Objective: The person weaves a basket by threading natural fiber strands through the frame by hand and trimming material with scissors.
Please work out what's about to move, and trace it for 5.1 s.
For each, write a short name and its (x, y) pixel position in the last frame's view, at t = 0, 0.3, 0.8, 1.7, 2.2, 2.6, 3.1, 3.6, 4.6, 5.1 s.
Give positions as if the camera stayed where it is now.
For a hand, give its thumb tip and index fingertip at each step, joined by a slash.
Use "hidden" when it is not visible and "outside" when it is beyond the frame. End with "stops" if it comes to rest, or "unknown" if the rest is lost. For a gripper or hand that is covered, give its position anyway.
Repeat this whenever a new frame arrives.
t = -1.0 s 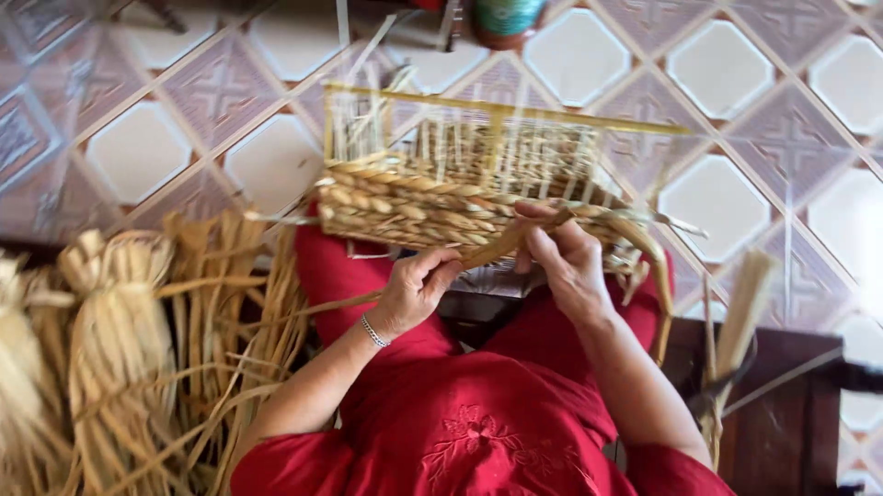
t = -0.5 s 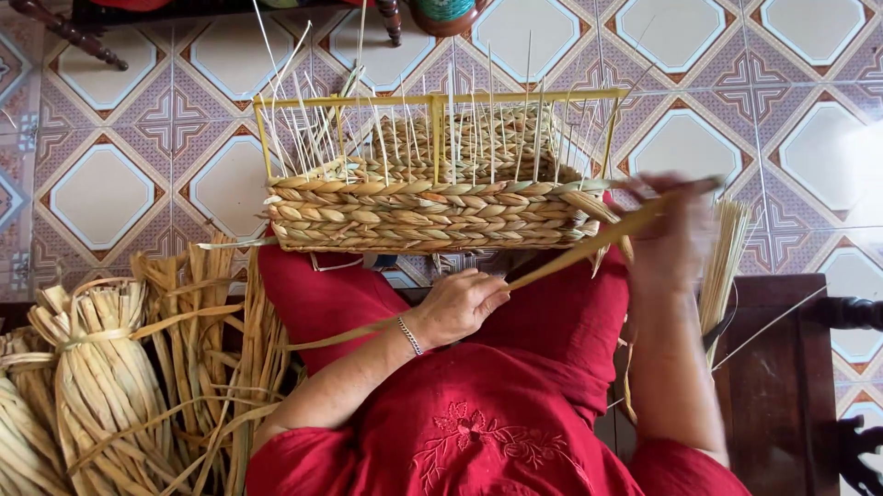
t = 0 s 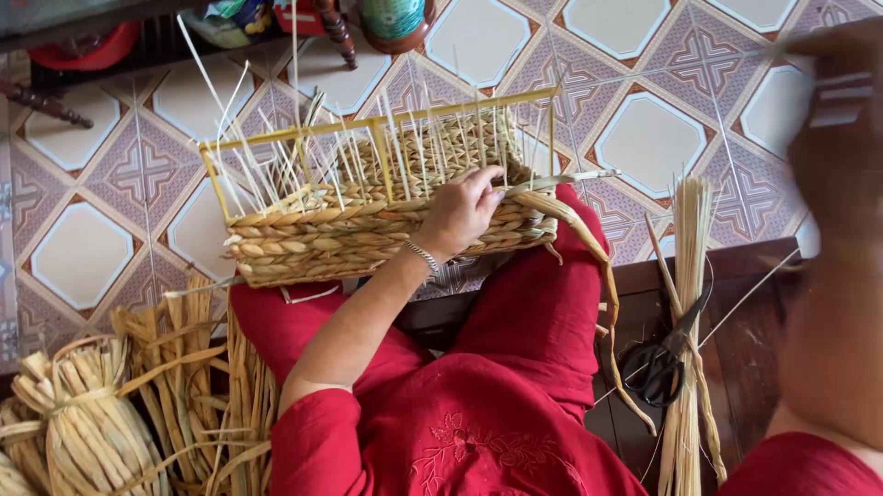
woven basket with yellow wire frame: (386, 193) (381, 202) (382, 198) (377, 199) (375, 199) (374, 202) (374, 202) (371, 202) (372, 206) (386, 172)
long dried fiber strand: (538, 183) (551, 180) (581, 190) (574, 202) (605, 114) (611, 126) (618, 127) (598, 83) (615, 133) (658, 171)
left hand: (502, 194)/(504, 175) (528, 189)/(530, 173) (521, 207)/(520, 205) (528, 181)/(540, 149) (535, 191)/(534, 183) (536, 188)/(536, 182) (548, 189)/(539, 170) (533, 178)/(532, 166) (548, 178)/(539, 192) (474, 117)/(468, 140)

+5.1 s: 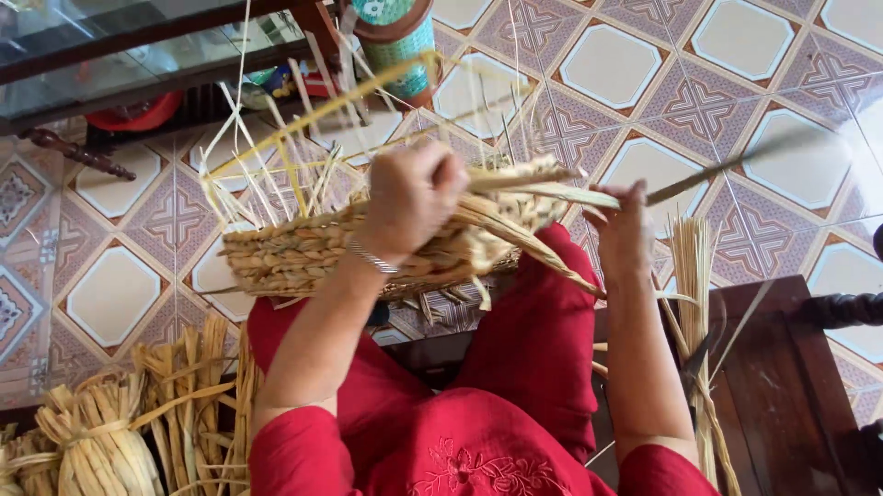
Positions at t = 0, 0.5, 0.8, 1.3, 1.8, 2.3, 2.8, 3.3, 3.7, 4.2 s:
woven basket with yellow wire frame: (386, 207) (459, 229) (455, 247) (442, 251) (421, 259) (429, 250) (408, 245) (413, 246) (424, 243) (426, 255)
long dried fiber strand: (635, 201) (578, 275) (554, 307) (474, 289) (434, 306) (417, 281) (392, 272) (429, 270) (433, 285) (474, 282)
left hand: (458, 157)/(453, 177) (335, 238)/(338, 241) (326, 255)/(328, 252) (344, 257)/(344, 261) (346, 262)/(351, 271) (359, 277)/(339, 271) (366, 288)/(356, 254) (351, 283)/(342, 253) (353, 281)/(343, 279) (357, 248)/(351, 223)
right hand: (646, 187)/(612, 192) (625, 262)/(601, 267) (635, 295)/(605, 305) (358, 409)/(354, 387) (363, 332)/(322, 317) (404, 283)/(418, 273) (374, 278)/(358, 271) (397, 269)/(417, 262) (389, 279)/(419, 278) (520, 286)/(532, 279)

